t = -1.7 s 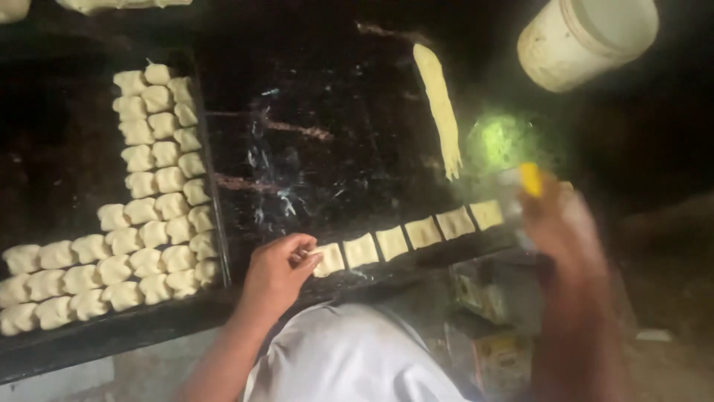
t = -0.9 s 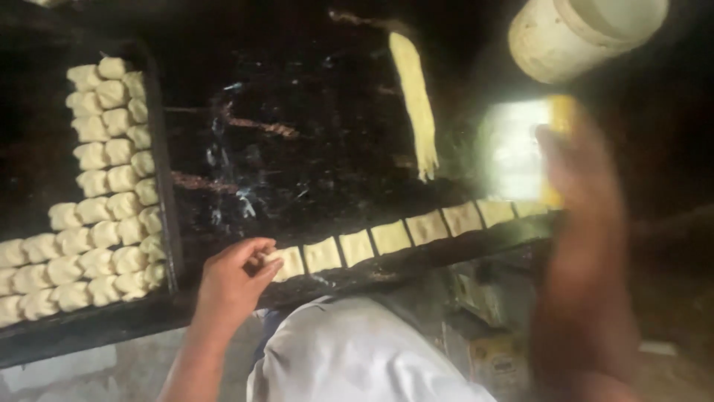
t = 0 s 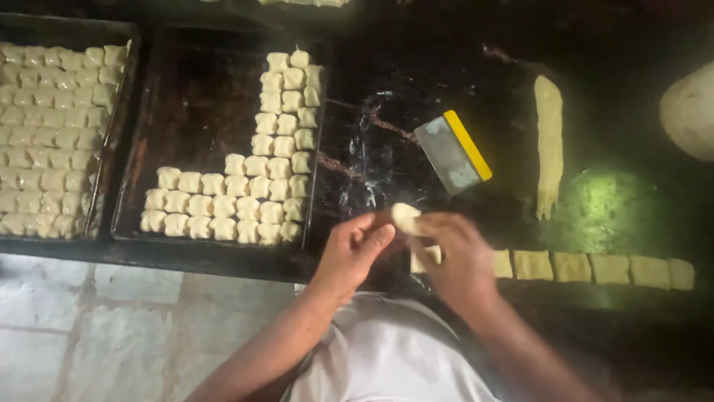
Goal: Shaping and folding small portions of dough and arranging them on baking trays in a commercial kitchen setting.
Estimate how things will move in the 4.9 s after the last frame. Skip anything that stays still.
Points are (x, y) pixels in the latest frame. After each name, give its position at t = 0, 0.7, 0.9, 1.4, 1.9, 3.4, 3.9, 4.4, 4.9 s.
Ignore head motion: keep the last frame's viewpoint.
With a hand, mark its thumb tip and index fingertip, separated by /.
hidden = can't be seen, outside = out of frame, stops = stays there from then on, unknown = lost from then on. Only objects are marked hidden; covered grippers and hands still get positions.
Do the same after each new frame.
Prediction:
square dough piece: (406, 218) (363, 212) (387, 217) (397, 223) (414, 242) (382, 237) (324, 206) (264, 136) (240, 143)
left hand: (389, 233)/(391, 222) (366, 222)/(375, 204) (384, 225)/(394, 208) (399, 239)/(409, 236) (398, 241)/(398, 237) (326, 217)/(327, 187) (205, 207)/(204, 189) (205, 158)/(201, 141) (239, 141)/(247, 135)
right hand: (418, 237)/(427, 222) (510, 208)/(505, 205) (439, 258)/(433, 242) (408, 230)/(413, 222) (422, 244)/(419, 237) (389, 229)/(389, 223) (332, 211)/(336, 185) (273, 154)/(272, 140) (421, 219)/(420, 207)

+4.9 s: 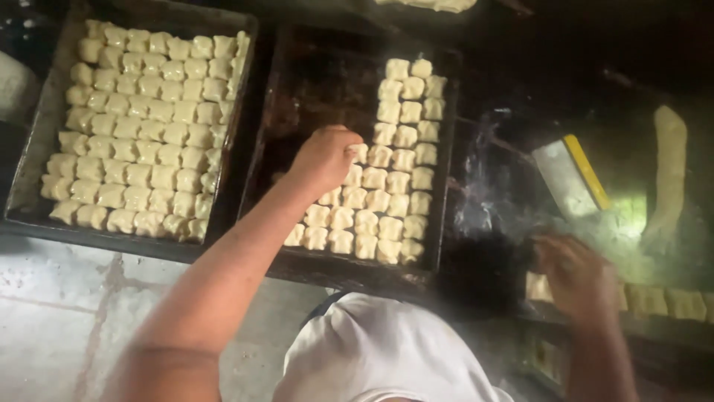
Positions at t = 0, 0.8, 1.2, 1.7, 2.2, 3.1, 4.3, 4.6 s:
long dough strip: (669, 173) (669, 173) (688, 171) (667, 177) stops
square dough piece: (539, 287) (524, 279) (514, 275) (552, 290) (533, 272) (547, 276) (494, 256) (388, 132)
left hand: (353, 151)/(360, 144) (524, 285)/(525, 271) (509, 274)/(505, 268) (538, 292)/(538, 255) (521, 279)/(531, 268) (538, 289)/(539, 274) (373, 226)/(369, 200) (335, 203)/(327, 180)
right hand: (541, 250)/(540, 238) (564, 280)/(563, 270) (658, 228)/(664, 220) (559, 293)/(553, 278) (536, 287)/(547, 273) (545, 272)/(546, 260) (491, 261)/(492, 237) (391, 153)/(401, 124)

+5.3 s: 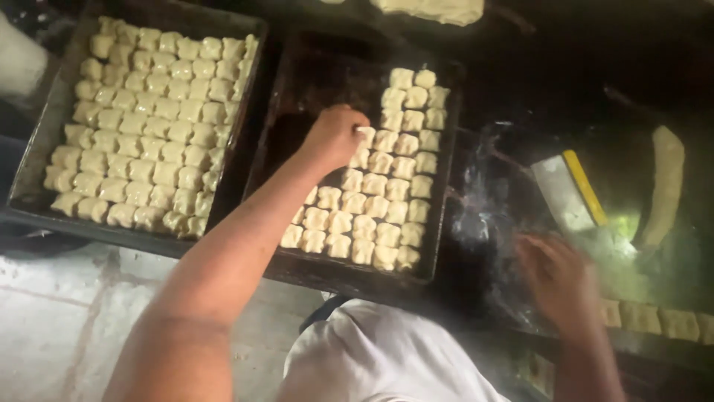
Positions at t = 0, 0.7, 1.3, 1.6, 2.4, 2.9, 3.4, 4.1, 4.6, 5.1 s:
long dough strip: (665, 186) (665, 186) (688, 173) (674, 186) stops
square dough piece: hidden (562, 302) (517, 249) (515, 258) (521, 267) (557, 283) (537, 267) (485, 257) (344, 105) (355, 109)
left hand: (362, 131)/(364, 123) (475, 227)/(476, 211) (498, 259)/(500, 250) (497, 264)/(504, 239) (498, 258)/(510, 255) (525, 287)/(511, 283) (517, 268)/(527, 259) (398, 219)/(401, 179) (324, 182)/(321, 161) (365, 112)/(369, 106)
right hand: (520, 250)/(520, 237) (559, 307)/(568, 299) (651, 230)/(651, 222) (558, 291)/(547, 279) (502, 287)/(516, 272) (547, 278)/(541, 259) (521, 293)/(533, 278) (492, 251)/(501, 232) (373, 120)/(375, 99) (462, 196)/(457, 180)

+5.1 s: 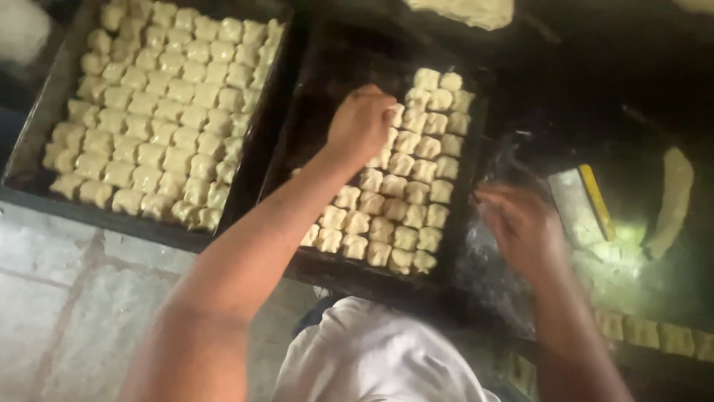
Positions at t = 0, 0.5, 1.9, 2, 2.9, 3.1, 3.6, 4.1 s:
square dough piece: (617, 320) (617, 320) (534, 277) (535, 279) (569, 306) (529, 270) (537, 275) (520, 257)
left hand: (387, 113)/(391, 107) (384, 97)/(382, 86) (547, 303)/(542, 284) (546, 301)/(532, 288) (538, 300)/(526, 296) (508, 279)/(497, 279) (528, 289)/(516, 246) (495, 254)/(499, 243)
right hand: (489, 206)/(486, 189) (620, 303)/(621, 283) (529, 275)/(536, 260) (535, 276)/(540, 266) (599, 310)/(598, 301) (610, 296)/(603, 278) (526, 258)/(525, 251) (519, 258)/(516, 246)

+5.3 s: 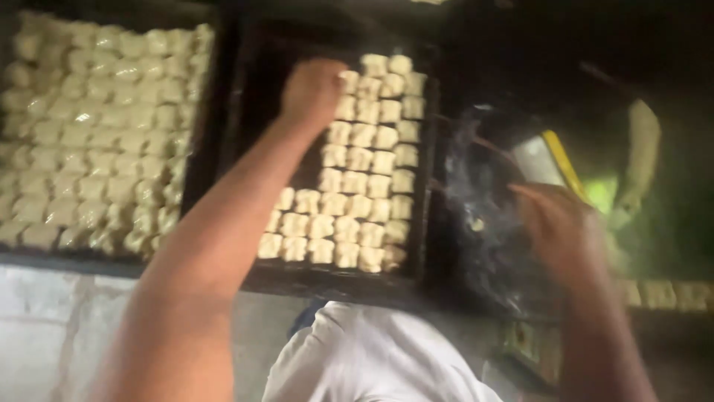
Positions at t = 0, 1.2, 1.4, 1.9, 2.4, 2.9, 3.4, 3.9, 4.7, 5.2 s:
long dough strip: (641, 154) (641, 154) (641, 154) (641, 154) (641, 154) (641, 154) (641, 154) (641, 154) (667, 167) (663, 174)
square dough piece: (348, 82) (369, 102) stops
square dough piece: hidden (558, 303) (575, 305) (552, 282) (472, 281) (361, 76) (375, 81) stops
square dough piece: (676, 306) (676, 306) (676, 306) (676, 306) (676, 306) hidden hidden hidden (527, 283) (522, 283)
left hand: (336, 79)/(342, 71) (542, 293)/(545, 281) (563, 308)/(563, 301) (531, 288)/(539, 265) (454, 280)/(432, 216) (347, 265)/(341, 239) (354, 269)/(352, 247) (441, 264)/(445, 245) (520, 284)/(523, 284) (533, 301)/(540, 283)
right hand: (525, 201)/(519, 184) (549, 311)/(557, 300) (556, 284)/(550, 272) (539, 310)/(558, 292) (484, 277)/(468, 257) (375, 68)/(372, 53) (399, 66)/(393, 60) (653, 261)/(648, 245) (631, 209)/(640, 201) (551, 291)/(550, 278)

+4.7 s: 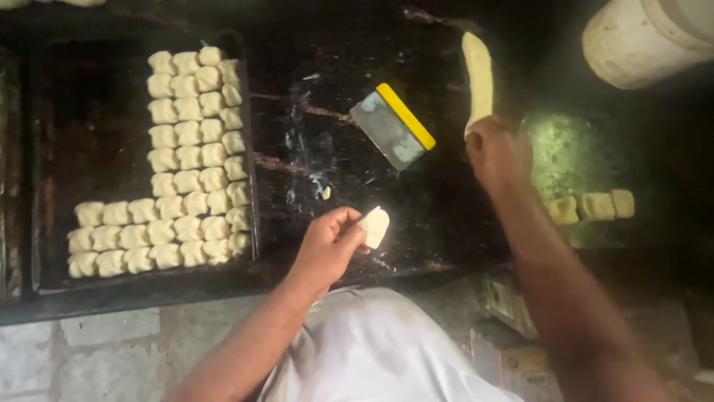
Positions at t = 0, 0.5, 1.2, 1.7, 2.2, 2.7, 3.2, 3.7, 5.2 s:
square dough piece: (374, 227) (363, 227) (353, 231) (362, 223) (328, 195) (338, 201) (340, 219) (340, 209) hidden
left hand: (364, 229)/(371, 229) (358, 240)/(366, 222) (338, 234)/(339, 225) (348, 243)/(363, 227) (327, 200)/(328, 180) (332, 202)/(339, 187) (319, 214)/(307, 175) (151, 229)/(149, 207) (229, 179)/(221, 149)
right hand: (471, 133)/(476, 123) (383, 228)/(381, 215) (366, 238)/(367, 229) (367, 219)/(367, 206) (354, 250)/(351, 246) (355, 237)/(358, 201) (347, 217)/(342, 203) (337, 216)/(330, 199) (582, 201)/(578, 182)

